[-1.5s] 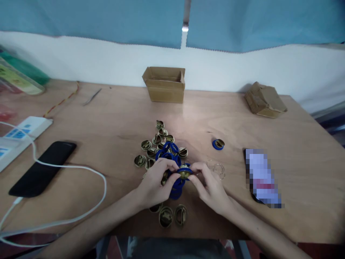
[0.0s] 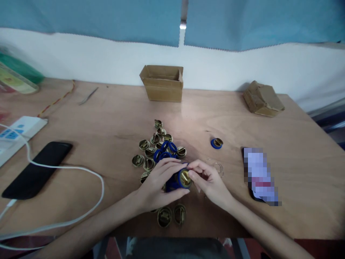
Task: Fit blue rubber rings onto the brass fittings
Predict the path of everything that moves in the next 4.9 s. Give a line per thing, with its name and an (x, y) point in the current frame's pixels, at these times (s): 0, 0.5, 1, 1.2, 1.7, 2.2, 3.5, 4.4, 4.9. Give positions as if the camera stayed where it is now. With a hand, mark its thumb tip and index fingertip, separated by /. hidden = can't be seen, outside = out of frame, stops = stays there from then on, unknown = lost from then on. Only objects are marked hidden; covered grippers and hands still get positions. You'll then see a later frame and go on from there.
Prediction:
right hand: (188, 171)/(187, 172) (209, 162)/(212, 159) (196, 171)/(198, 167) stops

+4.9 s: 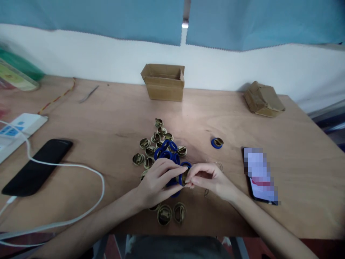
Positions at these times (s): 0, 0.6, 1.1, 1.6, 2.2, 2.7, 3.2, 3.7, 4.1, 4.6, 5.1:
brass fitting with blue ring: (183, 178) (183, 180) (183, 181) (184, 180) (184, 182) (184, 184) (186, 186) (185, 180) (185, 181) (185, 186) (187, 188)
left hand: (182, 180)/(187, 169) (178, 178)/(188, 172) (178, 180)/(187, 176) (177, 180)/(186, 170) (176, 181)/(185, 175) (177, 183)/(186, 179) (188, 193)/(191, 172) (185, 188)/(188, 171) (188, 192)/(190, 170) (188, 195)/(193, 176) (183, 193)/(194, 177)
right hand: (191, 181)/(189, 181) (190, 182)/(190, 182) (190, 185)/(190, 185) (186, 188)/(189, 189) (185, 190)/(191, 192) (185, 191)/(192, 194) (189, 181)/(192, 184) (191, 178)/(188, 173) (188, 175)/(189, 168) (189, 180)/(189, 167) (197, 183)/(193, 169)

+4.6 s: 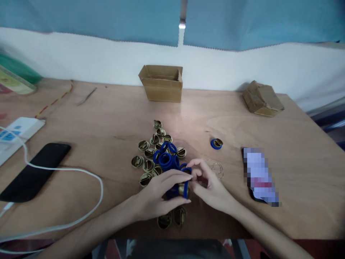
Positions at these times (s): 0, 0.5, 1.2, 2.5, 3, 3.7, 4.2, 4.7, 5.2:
brass fitting with blue ring: (184, 189) (186, 191) (204, 158) (204, 140) stops
round brass fitting: (182, 153) (182, 153) (182, 153) (182, 153) (182, 150) (188, 160) (183, 173) (185, 176) (183, 178)
blue rubber ring: hidden hidden hidden (194, 156) (182, 150) (190, 160) (181, 170) (184, 170) (183, 172)
left hand: (187, 198)/(193, 179) (183, 196)/(193, 179) (182, 182)/(188, 168) (175, 171)/(178, 173) (175, 171)/(179, 174) (173, 172)/(180, 161) (176, 175)/(182, 158) (178, 175)/(186, 164) (178, 172)/(184, 169)
right hand: (189, 182)/(188, 169) (197, 186)/(192, 172) (208, 157)/(209, 162) (194, 164)/(195, 165) (187, 155)/(185, 151) (198, 164)/(193, 164) (193, 176)/(183, 176) (194, 175)/(192, 169) (189, 170)/(186, 172)

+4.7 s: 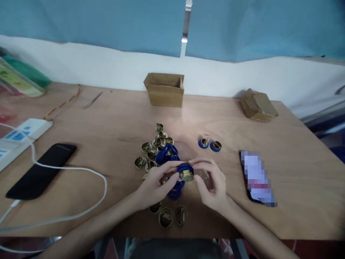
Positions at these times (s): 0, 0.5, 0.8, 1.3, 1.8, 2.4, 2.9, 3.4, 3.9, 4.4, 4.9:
round brass fitting: (187, 174) (184, 177) (183, 171) (184, 168) (186, 169) (179, 168) (176, 172) stops
blue rubber ring: (185, 170) (184, 172) (183, 169) (184, 168) (185, 168) (178, 170) (176, 173) stops
left hand: (179, 175)/(187, 165) (179, 172)/(185, 169) (179, 169)/(184, 164) (182, 173)/(183, 162) (180, 172)/(183, 160) (181, 178)/(180, 156) (181, 180)/(175, 162) (181, 180)/(177, 163) stops
right hand: (194, 175)/(192, 168) (190, 170)/(187, 172) (189, 166)/(185, 164) (189, 169)/(185, 160) (189, 167)/(188, 167) (189, 174)/(182, 172) (207, 170)/(206, 159) (202, 170)/(204, 173) (204, 162)/(208, 168) (205, 160)/(208, 165) (201, 160)/(202, 159)

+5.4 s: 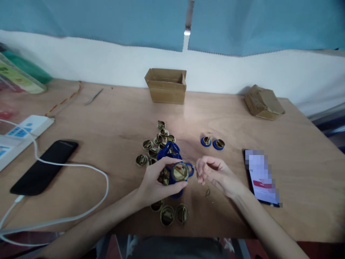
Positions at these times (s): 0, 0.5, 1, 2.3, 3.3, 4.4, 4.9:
round brass fitting: (180, 171) (181, 172) (182, 173) (182, 178) (180, 180) (180, 183) (182, 175)
blue rubber ring: (180, 173) (180, 173) (181, 173) (181, 178) (182, 180) (183, 183) (180, 175)
thin wire clip: (200, 171) (200, 171) (198, 173) (192, 175) hidden hidden hidden
left hand: (183, 180)/(181, 164) (185, 182)/(181, 164) (188, 186)/(182, 164) (188, 192)/(183, 172) (182, 186)/(185, 170) (184, 188)/(187, 171) (188, 188)/(186, 163)
right hand: (202, 168)/(202, 174) (199, 166)/(199, 169) (198, 170)/(201, 176) (195, 174)/(188, 169) (187, 182)/(190, 179) (188, 182)/(191, 178) (190, 173)/(189, 173)

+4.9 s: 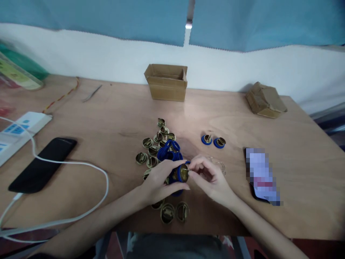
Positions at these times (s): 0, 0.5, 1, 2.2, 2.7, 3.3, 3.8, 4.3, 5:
round brass fitting: (183, 173) (179, 174) (181, 174) (191, 164) (200, 149) (200, 144) stops
blue rubber ring: (181, 173) (181, 174) (183, 172) (190, 166) (200, 150) (200, 145) stops
round brass fitting: (182, 212) (182, 212) (182, 212) (182, 212) (182, 212) (182, 212) (182, 212) (184, 201) (198, 163)
left hand: (189, 186)/(187, 162) (189, 185)/(184, 162) (188, 180)/(184, 161) (184, 175)/(187, 160) (185, 175)/(181, 175) (181, 170)/(180, 172) (174, 167)/(177, 170) (173, 167)/(173, 167) (177, 170)/(177, 167)
right hand: (191, 172)/(190, 172) (187, 184)/(185, 183) (185, 177)/(189, 179) (198, 162)/(196, 158) (204, 149)/(203, 147) (191, 168)/(194, 174) (188, 224)/(179, 219) (186, 218)/(190, 208) (202, 151)/(194, 158)

